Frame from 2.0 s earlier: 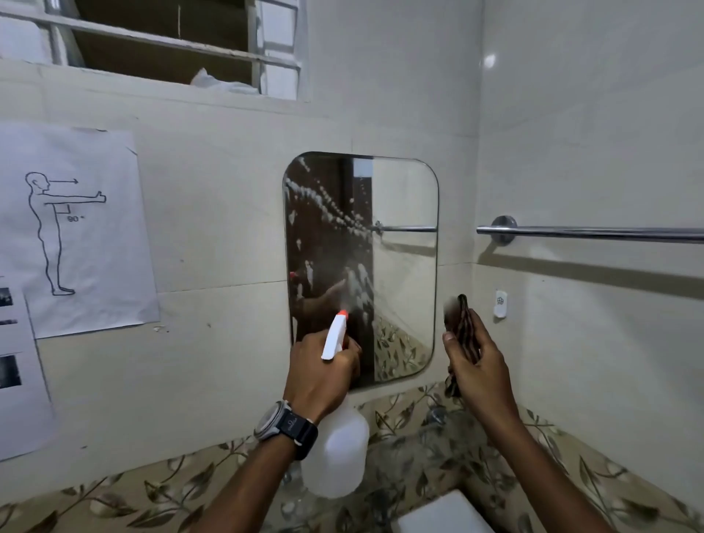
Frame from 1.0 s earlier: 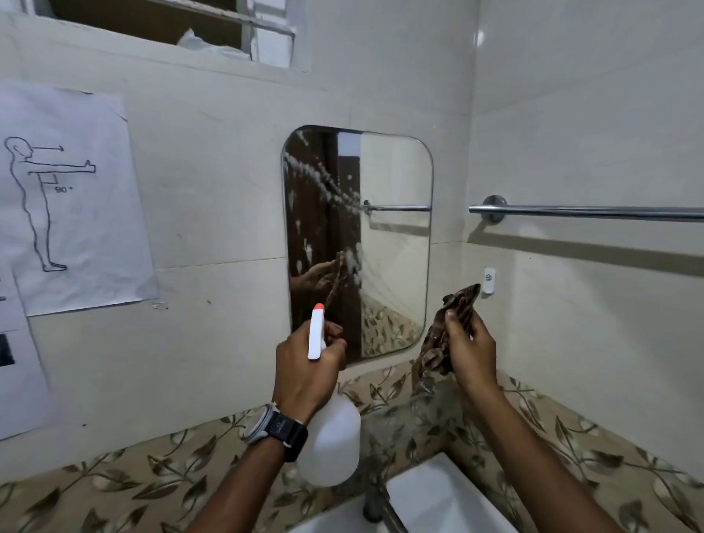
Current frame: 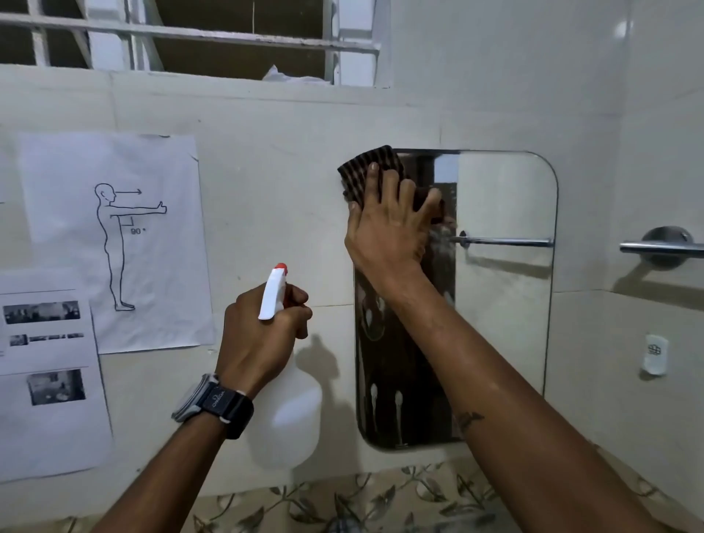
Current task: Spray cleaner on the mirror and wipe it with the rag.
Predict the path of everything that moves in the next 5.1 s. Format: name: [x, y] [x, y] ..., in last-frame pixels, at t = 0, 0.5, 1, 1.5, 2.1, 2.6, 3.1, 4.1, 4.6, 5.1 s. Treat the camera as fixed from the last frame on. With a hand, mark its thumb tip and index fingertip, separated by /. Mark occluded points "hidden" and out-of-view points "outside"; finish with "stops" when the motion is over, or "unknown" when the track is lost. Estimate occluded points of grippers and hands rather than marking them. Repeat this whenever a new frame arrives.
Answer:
white spray bottle with red nozzle: [283, 387] [296, 376] [342, 333] [418, 335] [296, 364] [325, 416] [366, 424] [297, 450] [312, 483] [343, 491]
dark brown checked rag: [376, 181] [377, 189] [446, 199] [534, 201] [364, 192] [370, 312] [499, 296] [369, 314] [377, 388] [528, 373]
left hand: [301, 313]/[308, 309] [316, 308]/[323, 297] [363, 273]/[384, 255] [436, 277]/[438, 274] [314, 298]/[339, 265] [345, 353]/[353, 342] [390, 356]/[389, 355] [318, 380]/[325, 376] [329, 414]/[336, 405] [362, 424]/[364, 419]
right hand: [360, 203]/[384, 166] [354, 207]/[380, 166] [415, 201]/[437, 164] [520, 201]/[547, 172] [343, 206]/[352, 166] [345, 329]/[361, 291] [483, 301]/[507, 273] [348, 328]/[363, 293] [354, 410]/[373, 373] [522, 377]/[549, 363]

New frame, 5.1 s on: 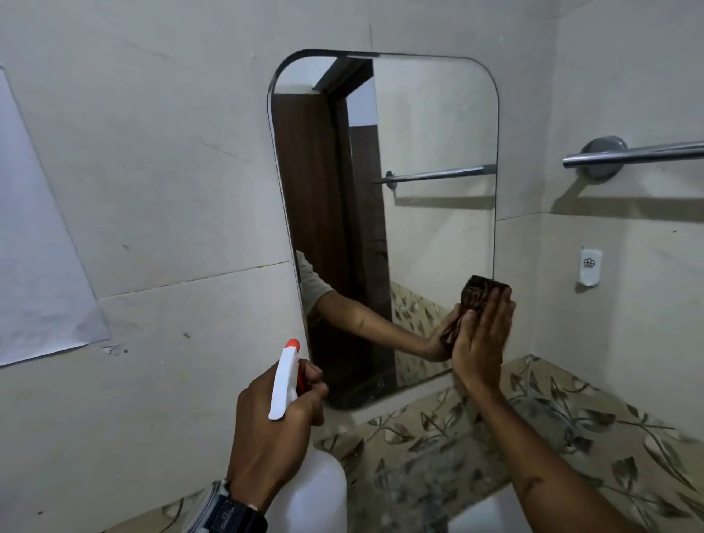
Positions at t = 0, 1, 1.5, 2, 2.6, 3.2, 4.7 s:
white spray bottle with red nozzle: [308, 475] [306, 485] [294, 434] [278, 409] [256, 387] [266, 375] [251, 374]
dark brown checked rag: [480, 304] [430, 335] [436, 304] [382, 300] [404, 243] [465, 192] [483, 123]
left hand: [320, 395]/[322, 389] [316, 401]/[320, 395] [307, 352]/[310, 350] [296, 326]/[299, 317] [273, 310]/[284, 298] [284, 293]/[297, 275] [267, 296]/[279, 273]
right hand: [475, 309]/[497, 291] [414, 348]/[441, 320] [421, 321]/[447, 291] [364, 325]/[379, 284] [380, 262]/[400, 223] [453, 196]/[480, 169] [478, 120]/[504, 101]

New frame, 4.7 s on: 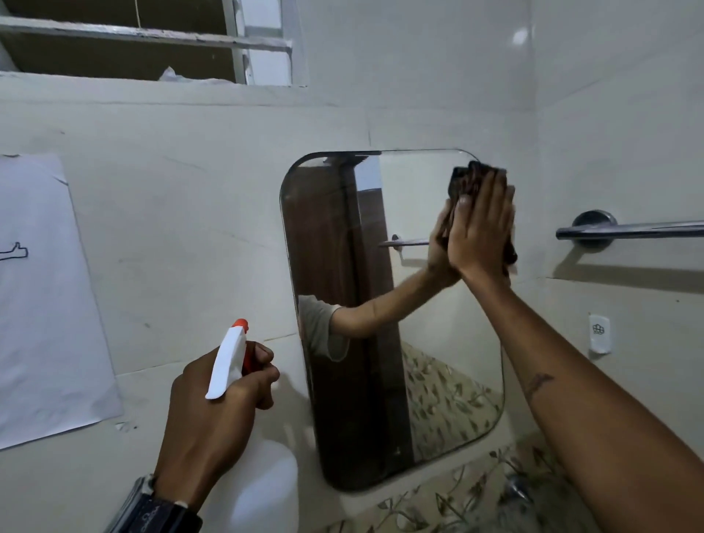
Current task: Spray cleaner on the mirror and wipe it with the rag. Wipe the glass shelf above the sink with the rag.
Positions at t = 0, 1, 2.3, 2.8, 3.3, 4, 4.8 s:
white spray bottle with red nozzle: [251, 462] outside outside outside outside outside outside
dark brown checked rag: [475, 200] [465, 430] outside outside outside outside [531, 508]
left hand: [270, 379]/[282, 355] [284, 505]/[287, 511] outside outside outside outside outside
right hand: [469, 199]/[493, 181] [459, 443]/[481, 422] outside outside outside outside [520, 516]/[520, 482]

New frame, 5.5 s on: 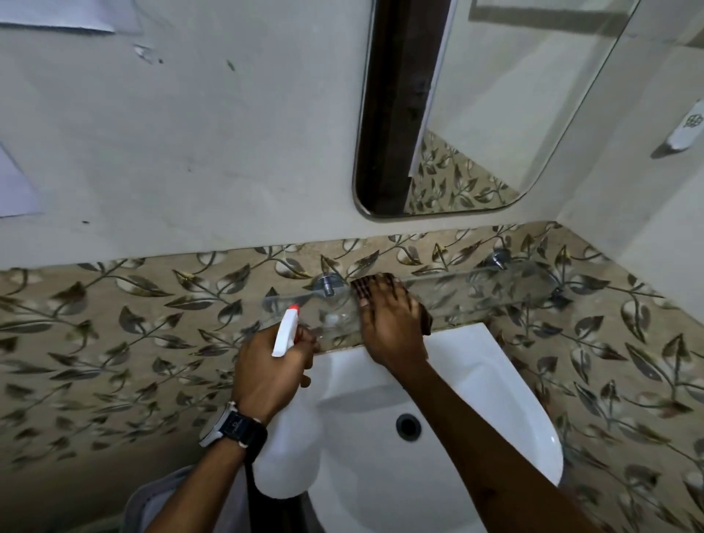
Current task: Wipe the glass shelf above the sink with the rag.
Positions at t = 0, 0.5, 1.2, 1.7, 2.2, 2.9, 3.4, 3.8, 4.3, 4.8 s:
white spray bottle with red nozzle: [288, 423] [219, 457] [245, 469] [316, 454] [398, 423] [402, 411] [391, 408] [386, 418] [370, 442] [342, 469]
dark brown checked rag: [385, 299] [292, 314] [323, 326] [469, 302] [533, 287] [488, 277] [524, 267] [446, 292] [464, 353] [452, 346]
left hand: [305, 346]/[313, 353] [232, 376]/[241, 381] [268, 384]/[262, 389] [335, 377]/[344, 381] [425, 352]/[430, 356] [423, 355]/[428, 353] [409, 353]/[417, 351] [406, 361]/[412, 362] [389, 376]/[396, 377] [362, 398]/[370, 401]
right hand: [367, 298]/[372, 278] [269, 321]/[275, 294] [332, 346]/[304, 324] [473, 324]/[465, 299] [530, 304]/[523, 290] [503, 294]/[476, 277] [539, 273]/[527, 267] [455, 299]/[441, 280] [472, 344]/[479, 317] [459, 337]/[471, 317]

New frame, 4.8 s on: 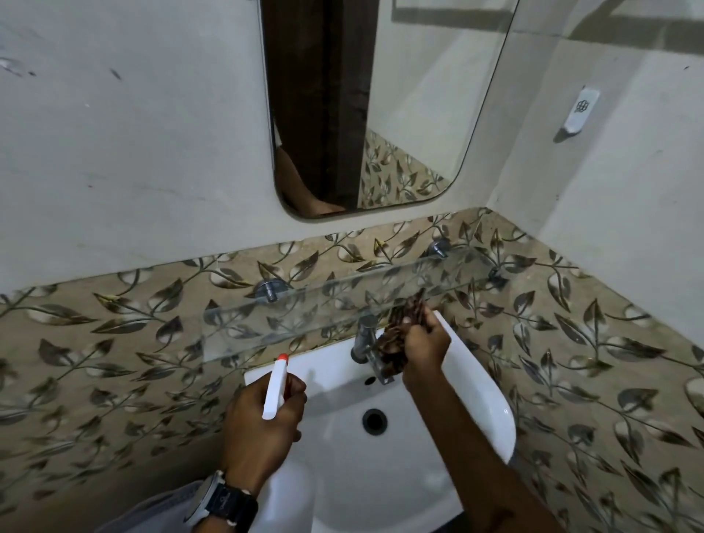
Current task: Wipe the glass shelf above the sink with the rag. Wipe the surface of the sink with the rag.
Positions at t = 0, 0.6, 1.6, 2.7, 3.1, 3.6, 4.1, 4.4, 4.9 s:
white spray bottle with red nozzle: [282, 475] [215, 526] outside [336, 524] [376, 485] [398, 484] outside outside outside
dark brown checked rag: [398, 336] [264, 388] [385, 455] [429, 468] [468, 469] [495, 470] [529, 499] [520, 519] [432, 517]
left hand: [302, 400]/[307, 401] [231, 430]/[241, 432] [287, 439]/[291, 457] [361, 435]/[368, 454] [407, 418]/[411, 434] [433, 424]/[430, 436] [450, 511]/[441, 522] outside outside
right hand: [403, 326]/[415, 305] [262, 379]/[253, 341] [376, 415]/[370, 418] [420, 430]/[417, 434] [465, 446]/[461, 432] [497, 458]/[497, 430] [531, 486]/[539, 459] [521, 506]/[529, 476] [430, 491]/[431, 470]

